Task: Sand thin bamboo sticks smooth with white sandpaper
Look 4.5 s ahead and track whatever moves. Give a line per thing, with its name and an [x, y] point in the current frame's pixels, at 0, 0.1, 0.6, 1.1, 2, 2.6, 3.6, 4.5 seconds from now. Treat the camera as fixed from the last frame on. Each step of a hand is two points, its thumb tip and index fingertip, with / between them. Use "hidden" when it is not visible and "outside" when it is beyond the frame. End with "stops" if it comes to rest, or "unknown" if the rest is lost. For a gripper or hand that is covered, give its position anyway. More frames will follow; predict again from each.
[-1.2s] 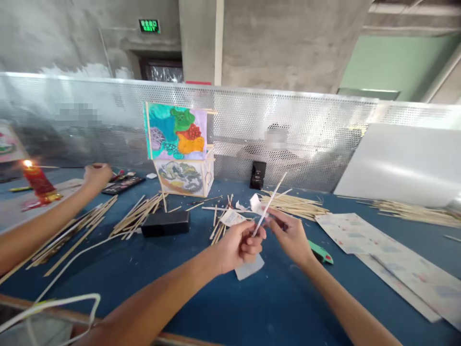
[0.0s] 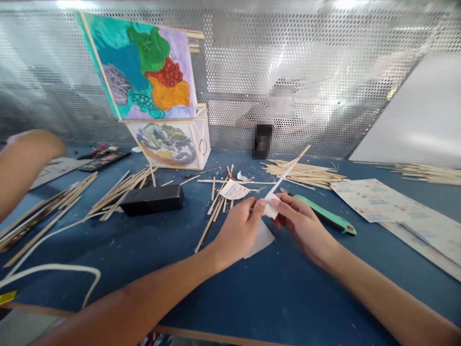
thin bamboo stick: [282, 177] [279, 174] [282, 180] [283, 183] [279, 201] [277, 212] [277, 221] [276, 222]
folded white sandpaper strip: [271, 206] [271, 201] [278, 200] [284, 195] [282, 205] [281, 210] [280, 216] [279, 217]
small white sandpaper scrap: [243, 177] [243, 177] [243, 177] [243, 177] [186, 154] [135, 134] [120, 164] [113, 167]
left hand: [267, 199]/[264, 218] [267, 198]/[265, 218] [272, 205]/[267, 221] [270, 208]/[270, 222] [247, 165]/[241, 160] [138, 128]/[139, 131] [102, 150]/[115, 151] [107, 148]/[115, 151]
right hand: [274, 197]/[269, 209] [269, 201]/[271, 214] [275, 195]/[280, 217] [281, 190]/[285, 206] unknown

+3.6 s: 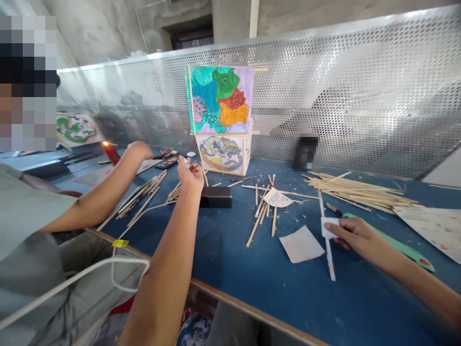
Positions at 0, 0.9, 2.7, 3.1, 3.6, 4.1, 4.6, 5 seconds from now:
thin bamboo stick: [326, 232] [325, 232] [290, 180] [319, 183] [338, 187] [337, 185] [342, 191] [332, 196]
folded white sandpaper strip: [329, 228] [328, 228] [286, 184] [311, 190] [327, 202] [328, 204] [336, 206] [342, 197]
small white sandpaper scrap: [188, 163] [184, 165] [193, 162] [190, 154] hidden hidden hidden hidden
left hand: [182, 152]/[187, 154] [184, 151]/[187, 153] [189, 148]/[192, 151] [188, 145]/[193, 147] [321, 205]/[316, 213] [317, 208]/[317, 223] [321, 217]/[321, 229] [322, 217]/[320, 227]
right hand: [323, 222]/[340, 243] [319, 226]/[335, 243] [282, 179]/[277, 181] [306, 187]/[300, 191] [321, 200]/[322, 216] [323, 199]/[327, 219] [332, 197]/[342, 211] [326, 198]/[339, 213]

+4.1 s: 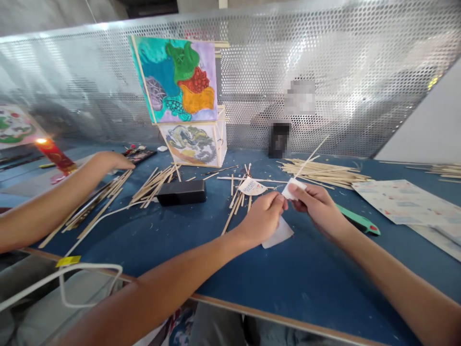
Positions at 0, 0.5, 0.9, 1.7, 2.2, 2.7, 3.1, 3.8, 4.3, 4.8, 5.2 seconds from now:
thin bamboo stick: [300, 170] [305, 175] [297, 181] [298, 180] [299, 176] [302, 178] [302, 178] [308, 177] [307, 172] [309, 180] [311, 167]
folded white sandpaper strip: [293, 189] [300, 191] [306, 181] [300, 186] [304, 178] [294, 193] [312, 175] [309, 183] [294, 194] [315, 179] [294, 195]
left hand: [284, 195]/[284, 210] [287, 203]/[288, 215] [290, 202]/[288, 212] [289, 199]/[287, 214] [287, 198]/[286, 212] [285, 197]/[285, 211] [287, 198]/[284, 212] [293, 204]/[284, 221] [291, 198]/[284, 214] [291, 198]/[279, 215] [287, 201]/[283, 217]
right hand: [288, 185]/[294, 204] [296, 182]/[307, 194] [292, 184]/[304, 197] [299, 181]/[306, 196] [300, 178]/[305, 193] [299, 182]/[303, 195] [302, 178]/[302, 193] [306, 176]/[306, 191] [297, 184]/[300, 197] [308, 179]/[307, 192] [308, 177]/[312, 188]

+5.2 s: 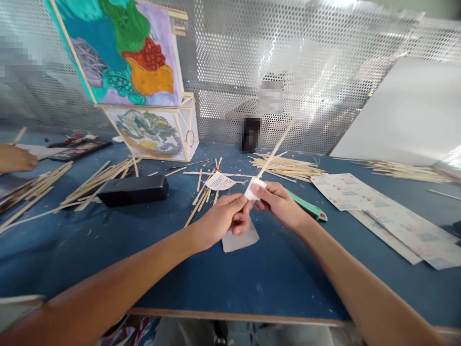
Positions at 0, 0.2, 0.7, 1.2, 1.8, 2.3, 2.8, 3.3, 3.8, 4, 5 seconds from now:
thin bamboo stick: [269, 161] [274, 174] [282, 162] [304, 231] [296, 239] [291, 245] [285, 244] [292, 236] [282, 235] [280, 228] [261, 221]
folded white sandpaper strip: [254, 189] [287, 166] [286, 165] [334, 212] [305, 242] [307, 229] [288, 262] [288, 257] [295, 229] [272, 252] [257, 242]
left hand: [247, 196]/[241, 213] [247, 198]/[246, 216] [251, 194]/[254, 208] [270, 267]/[271, 300] [277, 277]/[269, 308] [272, 285]/[266, 318] [270, 285]/[264, 316] [276, 272]/[280, 318] [264, 270]/[275, 309] [257, 260]/[265, 299] [244, 247]/[245, 280]
right hand: [266, 171]/[272, 182] [276, 163]/[278, 177] [283, 159]/[288, 180] [313, 220]/[313, 249] [307, 232]/[307, 259] [299, 234]/[303, 258] [285, 245]/[290, 277] [285, 248]/[294, 275] [287, 230]/[288, 260] [279, 228]/[284, 255] [261, 219]/[276, 247]

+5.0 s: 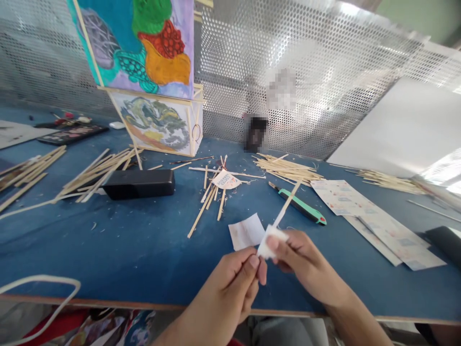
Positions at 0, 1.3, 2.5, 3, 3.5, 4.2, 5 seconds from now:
thin bamboo stick: [277, 223] [252, 214] [290, 199] [267, 182] [270, 193] [285, 255] [284, 266]
folded white sandpaper strip: [272, 242] [320, 177] [285, 210] stops
flat white sandpaper square: [246, 233] [246, 233] [246, 233] [246, 233] [246, 233] [246, 233] [274, 261]
left hand: [263, 247]/[262, 278] [246, 245]/[236, 271] [268, 215]/[267, 239] [253, 202]/[261, 215] [244, 186]/[245, 185] [284, 250]/[283, 263] [276, 307]/[281, 267]
right hand: [279, 221]/[288, 247] [317, 165]/[317, 183] [288, 201]/[285, 210] [274, 216]/[280, 227] [295, 197]/[289, 198] [292, 260]/[283, 281] unknown

